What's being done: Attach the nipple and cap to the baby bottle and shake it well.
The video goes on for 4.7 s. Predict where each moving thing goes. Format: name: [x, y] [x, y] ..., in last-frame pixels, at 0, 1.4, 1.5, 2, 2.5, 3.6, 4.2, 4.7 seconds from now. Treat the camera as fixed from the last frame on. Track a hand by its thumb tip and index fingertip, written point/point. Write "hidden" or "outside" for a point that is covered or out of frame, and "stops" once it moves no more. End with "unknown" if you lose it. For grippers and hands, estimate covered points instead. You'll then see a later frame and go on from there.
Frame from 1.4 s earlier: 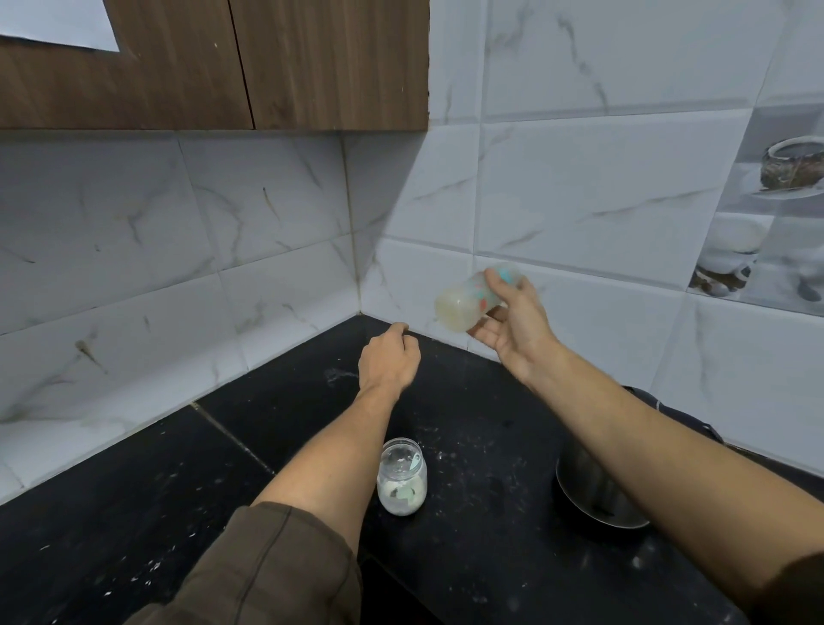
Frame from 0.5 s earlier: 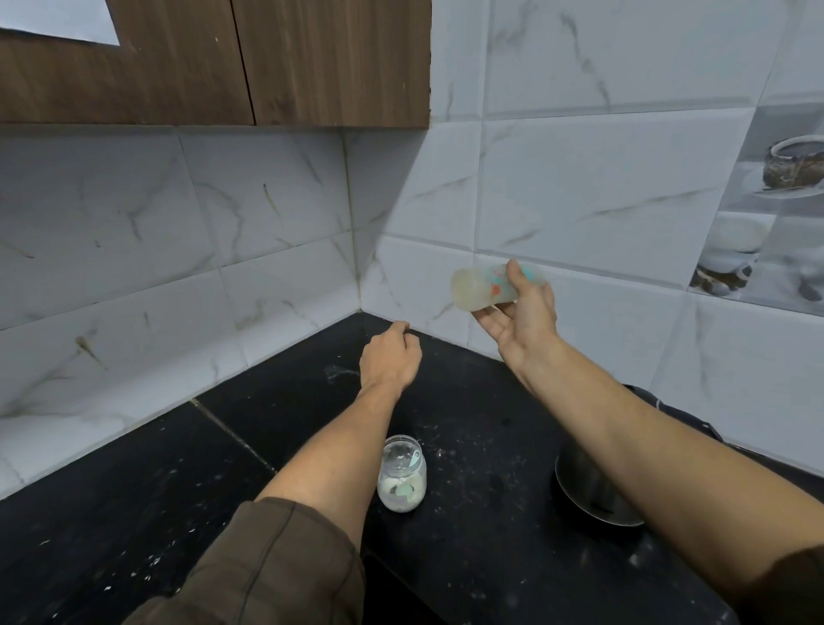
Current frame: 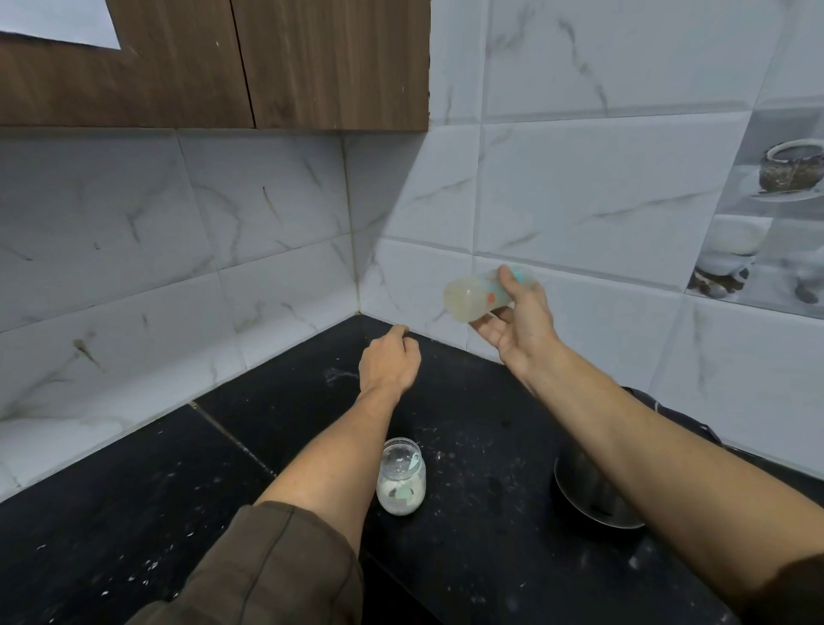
baby bottle with teal collar: [485, 294] [489, 289] [470, 302] [455, 315] [461, 311] [448, 309] [470, 295] [480, 295]
right hand: [489, 275]/[492, 277] [494, 270]/[494, 269] [477, 278]/[479, 271] [460, 288]/[461, 279] [469, 284]/[476, 274] [460, 278]/[470, 262] [487, 272]/[490, 272] [493, 272]/[494, 278]

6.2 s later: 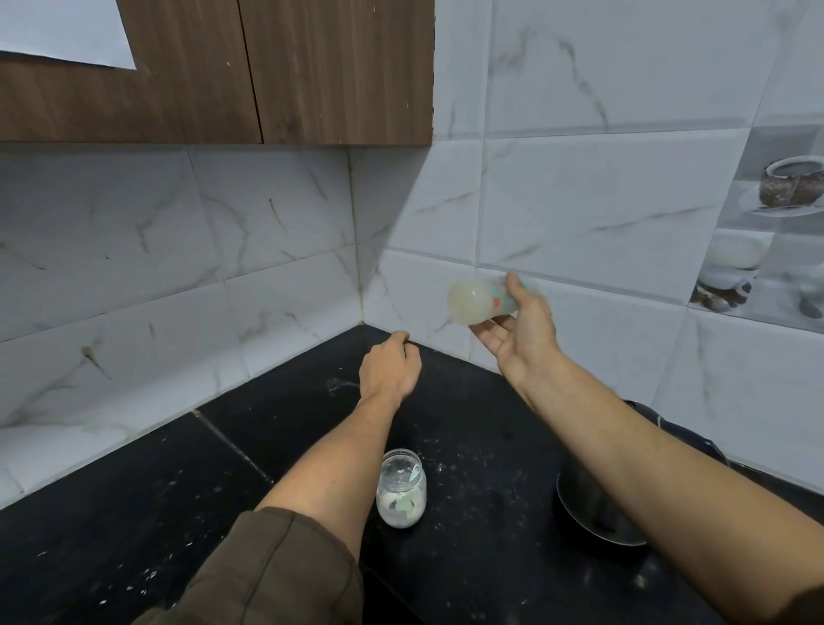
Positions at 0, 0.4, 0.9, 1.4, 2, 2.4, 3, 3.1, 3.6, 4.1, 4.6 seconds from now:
baby bottle with teal collar: [489, 299] [472, 309] [478, 306] [471, 310] [487, 301] [485, 295] [475, 315] [454, 331] [456, 328] [465, 312] [472, 312]
right hand: [498, 279]/[501, 286] [490, 281]/[492, 283] [489, 282]/[495, 282] [482, 282]/[485, 283] [491, 281]/[493, 281] [491, 274]/[492, 275] [479, 292]/[481, 291] [458, 304]/[464, 288] [466, 295]/[472, 282] [474, 283]/[481, 274] [487, 282]/[489, 281]

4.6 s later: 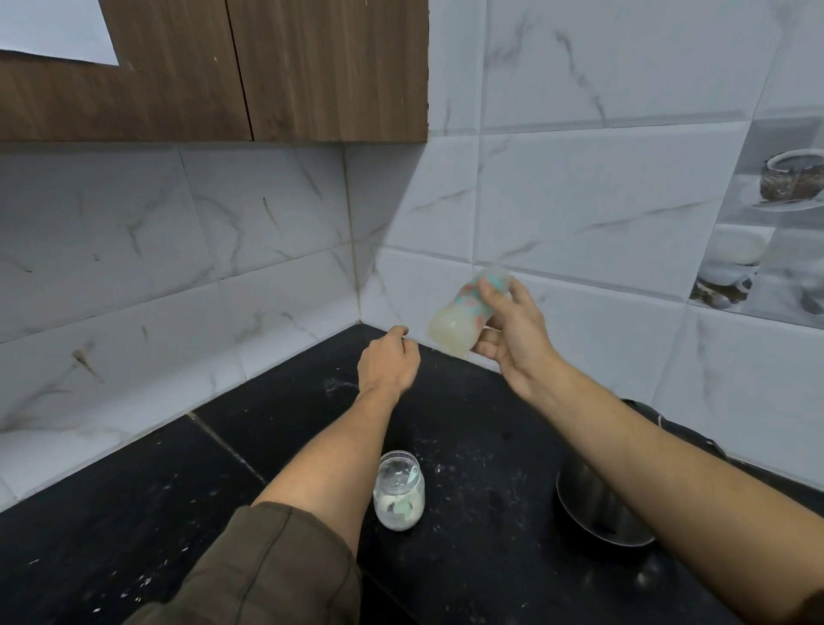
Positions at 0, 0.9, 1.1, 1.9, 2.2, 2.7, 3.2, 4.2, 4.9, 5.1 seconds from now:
baby bottle with teal collar: [469, 312] [464, 310] [476, 302] [496, 292] [454, 318] [470, 307] [485, 303] [472, 330] [478, 443] [478, 459]
left hand: [403, 339]/[402, 328] [402, 342]/[402, 332] [400, 341]/[400, 329] [397, 340]/[396, 329] [400, 340]/[400, 331] [402, 340]/[401, 329] [401, 339]/[400, 327] [402, 343]/[402, 331] [400, 379]/[400, 367] [397, 386]/[397, 375]
right hand: [483, 281]/[486, 280] [474, 278]/[478, 272] [488, 274]/[487, 276] [509, 269]/[513, 275] [467, 283]/[475, 274] [482, 278]/[490, 276] [499, 276]/[506, 276] [464, 321]/[499, 289] [465, 446]/[486, 417] [466, 466]/[486, 435]

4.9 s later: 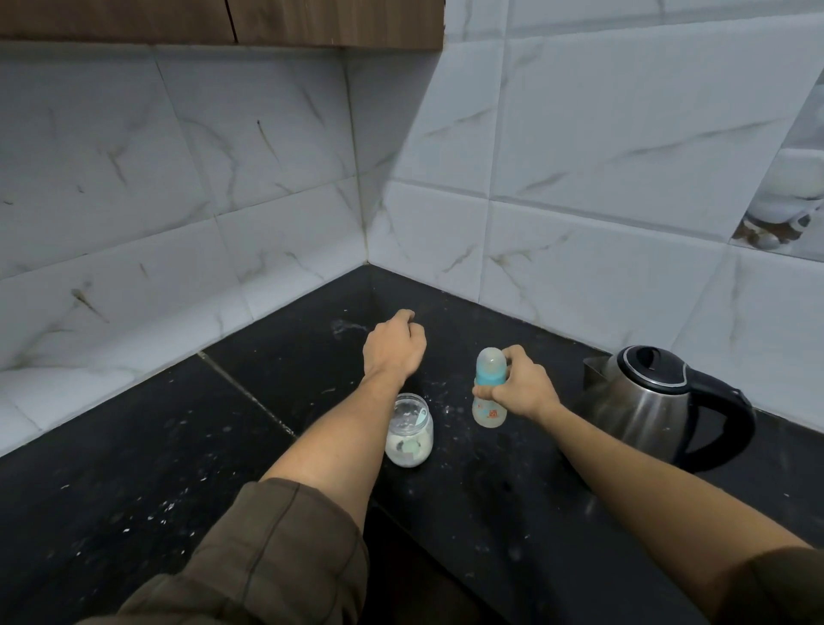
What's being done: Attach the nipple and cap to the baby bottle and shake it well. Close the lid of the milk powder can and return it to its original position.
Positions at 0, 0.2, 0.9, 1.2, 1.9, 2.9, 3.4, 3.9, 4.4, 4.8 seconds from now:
baby bottle with teal collar: [489, 389] [489, 405] [487, 418] stops
round lavender lid: hidden hidden hidden [350, 432] [336, 431] [392, 375] [399, 406] stops
left hand: [409, 323]/[409, 311] [407, 331]/[407, 319] [386, 328]/[385, 318] [360, 314]/[358, 302] [303, 325]/[304, 326] [371, 414]/[368, 376] [411, 450]/[398, 407] [412, 451]/[400, 407] [416, 451]/[401, 411] [417, 451]/[400, 416]
right hand: [476, 392]/[499, 363] [477, 410]/[498, 380] [478, 433]/[509, 364] [426, 358]/[441, 304] [345, 441]/[319, 408] [386, 397]/[411, 382] [391, 429]/[403, 398] [398, 437]/[409, 408] [389, 416]/[431, 420] [390, 418]/[420, 397]

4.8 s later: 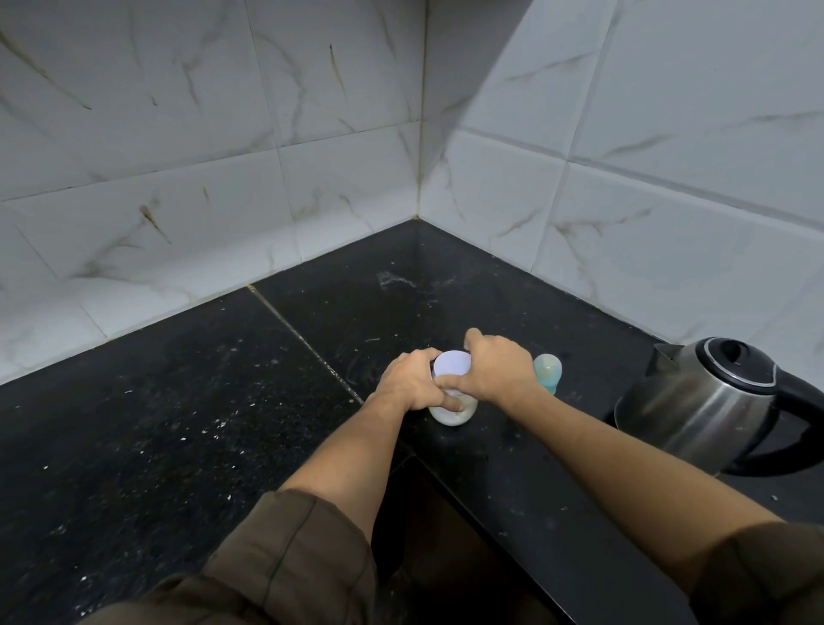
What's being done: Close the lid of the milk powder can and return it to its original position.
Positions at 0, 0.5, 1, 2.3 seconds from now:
glass jar of milk powder: [453, 398] [452, 398] [452, 398] [548, 357]
round lavender lid: [455, 367] [452, 367] [453, 365] [557, 329]
left hand: [466, 410]/[449, 373] [465, 410]/[447, 371] [462, 409]/[447, 369] [495, 316]/[474, 314]
right hand: [442, 373]/[473, 358] [442, 376]/[464, 348] [444, 381]/[467, 370] [538, 336]/[568, 335]

